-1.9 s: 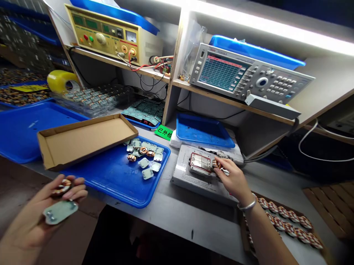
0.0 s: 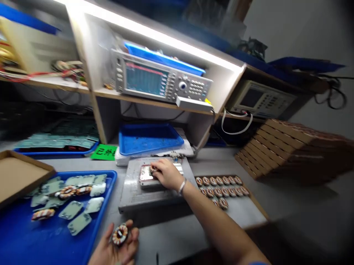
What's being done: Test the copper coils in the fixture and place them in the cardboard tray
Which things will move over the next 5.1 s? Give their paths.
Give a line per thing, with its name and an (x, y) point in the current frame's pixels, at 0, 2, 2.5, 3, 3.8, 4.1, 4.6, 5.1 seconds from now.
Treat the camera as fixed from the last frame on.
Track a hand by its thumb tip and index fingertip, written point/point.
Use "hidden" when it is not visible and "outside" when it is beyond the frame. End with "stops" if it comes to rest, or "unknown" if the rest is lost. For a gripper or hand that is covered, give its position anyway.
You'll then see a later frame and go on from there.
copper coil on green base: (153, 171) (153, 170) (238, 194) (233, 202) (230, 199) stops
copper coil on green base: hidden hidden hidden hidden (141, 194) (154, 169) stops
right hand: (154, 174)/(149, 168) (155, 173)/(150, 167) (239, 198)/(234, 189) (237, 208)/(229, 199) (142, 202)/(134, 194) (154, 172)/(148, 165) stops

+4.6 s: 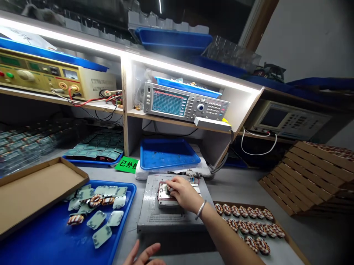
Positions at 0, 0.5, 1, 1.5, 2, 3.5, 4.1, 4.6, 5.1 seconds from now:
copper coil on green base: (169, 188) (171, 189) (272, 224) (274, 245) (267, 236) stops
copper coil on green base: hidden hidden hidden outside outside (172, 187) (172, 190) (171, 189) (186, 191)
copper coil on green base: (115, 218) (115, 218) (115, 218) (115, 218) (115, 218) (115, 218) (109, 228) (104, 216) hidden
right hand: (172, 192)/(164, 184) (172, 192)/(166, 184) (278, 231)/(268, 217) (281, 254)/(267, 237) outside (173, 194)/(167, 184) (172, 193)/(166, 184) (172, 194)/(166, 185) (188, 194)/(185, 183)

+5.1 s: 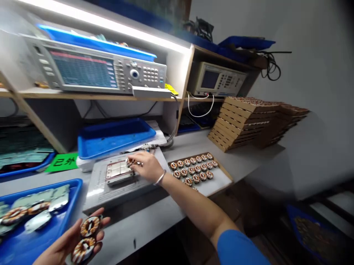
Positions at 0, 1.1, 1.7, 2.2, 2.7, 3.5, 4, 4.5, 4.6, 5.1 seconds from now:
copper coil on green base: (131, 162) (217, 172) stops
copper coil on green base: hidden (130, 214) (129, 217) (128, 218) (128, 218) (125, 174) (119, 166) (120, 167) (120, 166) (203, 177)
copper coil on green base: hidden (119, 241) (118, 244) (118, 243) (118, 243) (114, 247) (115, 244) (117, 237) (116, 242) (120, 240)
right hand: (133, 164)/(129, 156) (211, 171)/(205, 164) (198, 182)/(194, 177) (198, 182)/(193, 176) (205, 179)/(201, 175) (127, 181)/(117, 174) (118, 170)/(111, 163) (117, 169)/(112, 163) (116, 169)/(113, 163) (203, 182)/(198, 174)

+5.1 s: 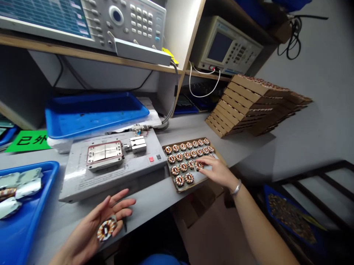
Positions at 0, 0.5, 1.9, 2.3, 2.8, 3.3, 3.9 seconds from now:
copper coil on green base: (200, 164) (197, 176) hidden hidden (198, 176) stops
copper coil on green base: (106, 230) (106, 231) (102, 151) (150, 140) (207, 171) stops
right hand: (200, 169)/(194, 161) (200, 178)/(192, 171) (101, 153)/(90, 150) (144, 148)/(140, 135) (209, 174)/(203, 169) (202, 170)/(195, 163) (10, 200)/(16, 188)

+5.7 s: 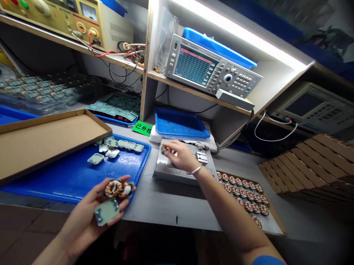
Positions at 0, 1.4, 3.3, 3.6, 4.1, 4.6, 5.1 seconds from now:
copper coil on green base: (166, 149) (288, 205) (272, 207) (272, 209) stops
copper coil on green base: (113, 189) hidden hidden hidden hidden (171, 194) (188, 150)
copper coil on green base: (127, 191) hidden hidden hidden hidden hidden (176, 197)
copper coil on green base: (107, 211) hidden hidden hidden hidden (167, 213) (162, 211)
right hand: (163, 154)/(159, 146) (285, 207)/(279, 197) (266, 212)/(261, 201) (267, 214)/(262, 204) (269, 212)/(262, 201) (167, 204)/(169, 188) (187, 150)/(183, 145)

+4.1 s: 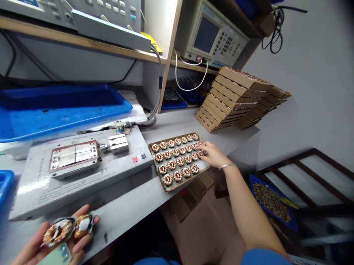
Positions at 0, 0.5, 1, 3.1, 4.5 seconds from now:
copper coil on green base: hidden (52, 240) (65, 150) (201, 166) hidden
copper coil on green base: hidden hidden (73, 231) (94, 217) (63, 154)
copper coil on green base: hidden outside outside (58, 263) (50, 261)
right hand: (202, 156)/(196, 150) outside/(42, 235) (61, 152)/(50, 146) (199, 163)/(194, 159) (69, 157)/(52, 151)

